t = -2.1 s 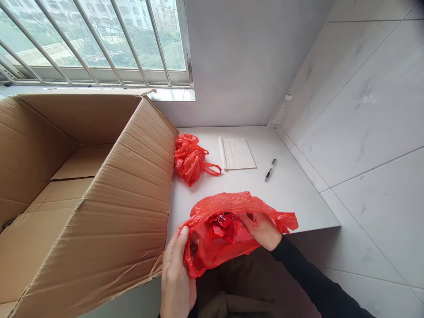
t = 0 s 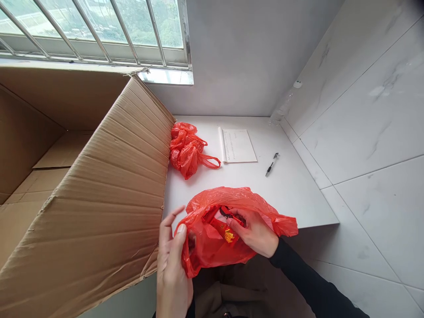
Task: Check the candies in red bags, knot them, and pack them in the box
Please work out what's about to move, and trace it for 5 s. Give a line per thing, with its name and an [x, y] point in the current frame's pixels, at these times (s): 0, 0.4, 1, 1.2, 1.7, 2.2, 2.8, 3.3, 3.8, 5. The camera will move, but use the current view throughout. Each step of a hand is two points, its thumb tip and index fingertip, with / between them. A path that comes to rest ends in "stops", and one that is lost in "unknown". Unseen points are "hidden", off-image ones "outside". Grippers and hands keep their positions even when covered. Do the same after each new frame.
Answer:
open red plastic bag: [227, 225] [230, 221] [230, 219] [230, 219] [231, 221] [230, 220] [235, 219] [231, 224] [225, 227] [205, 209]
red candy packet with gold characters: [227, 229] [227, 230] [224, 230] [225, 218] [219, 230] stops
small dark red candy packet: hidden [227, 208] [227, 208] [227, 208] [227, 208] [227, 208] [228, 231] [223, 211] hidden hidden
left hand: [186, 226]/[179, 210] [212, 229]/[216, 215] [212, 219]/[209, 223] [204, 224]/[201, 214] [206, 227]/[202, 215] [205, 226]/[204, 212] [220, 224]/[219, 226] [205, 230]/[202, 216] [188, 243]/[186, 221] [164, 228]/[166, 209]
right hand: [229, 218]/[224, 219] [229, 219]/[224, 218] [233, 216]/[231, 218] [235, 213]/[232, 214] [236, 207]/[230, 204] unknown

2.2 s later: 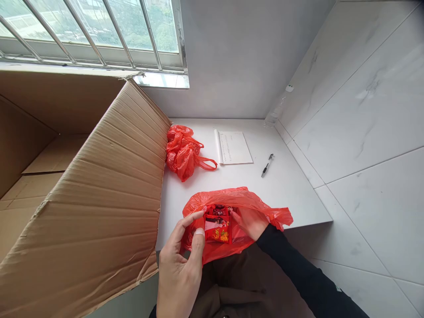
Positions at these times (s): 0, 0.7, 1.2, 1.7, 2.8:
open red plastic bag: [227, 221] [231, 220] [228, 226] [222, 229] [202, 211]
small dark red candy packet: [222, 213] [225, 232] [220, 213] hidden hidden
left hand: [202, 227]/[201, 214] [216, 225]/[216, 227] [202, 232]/[199, 218] [185, 246]/[183, 224] [161, 231]/[163, 212]

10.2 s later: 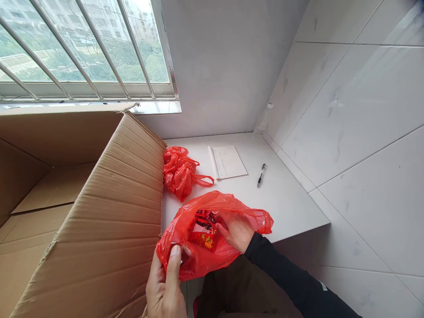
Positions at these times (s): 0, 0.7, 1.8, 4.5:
right hand: [219, 223]/[216, 221] [220, 228]/[216, 224] [220, 229]/[218, 228] [203, 214]/[203, 214]

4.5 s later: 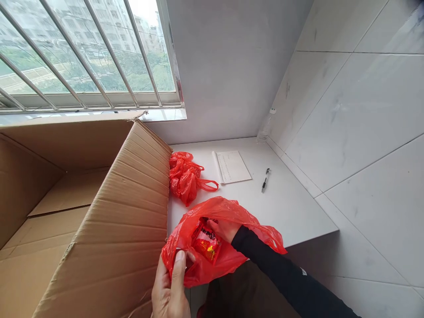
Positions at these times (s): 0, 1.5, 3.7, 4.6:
left hand: [180, 252]/[178, 237] [184, 256]/[179, 238] [193, 249]/[189, 236] [189, 254]/[183, 236]

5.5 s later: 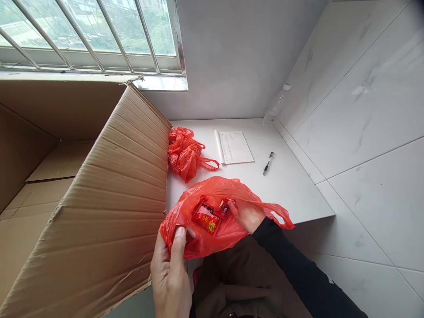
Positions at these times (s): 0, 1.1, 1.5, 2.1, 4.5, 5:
left hand: [181, 229]/[177, 211] [177, 232]/[174, 215] [178, 232]/[176, 216] [176, 228]/[174, 215] stops

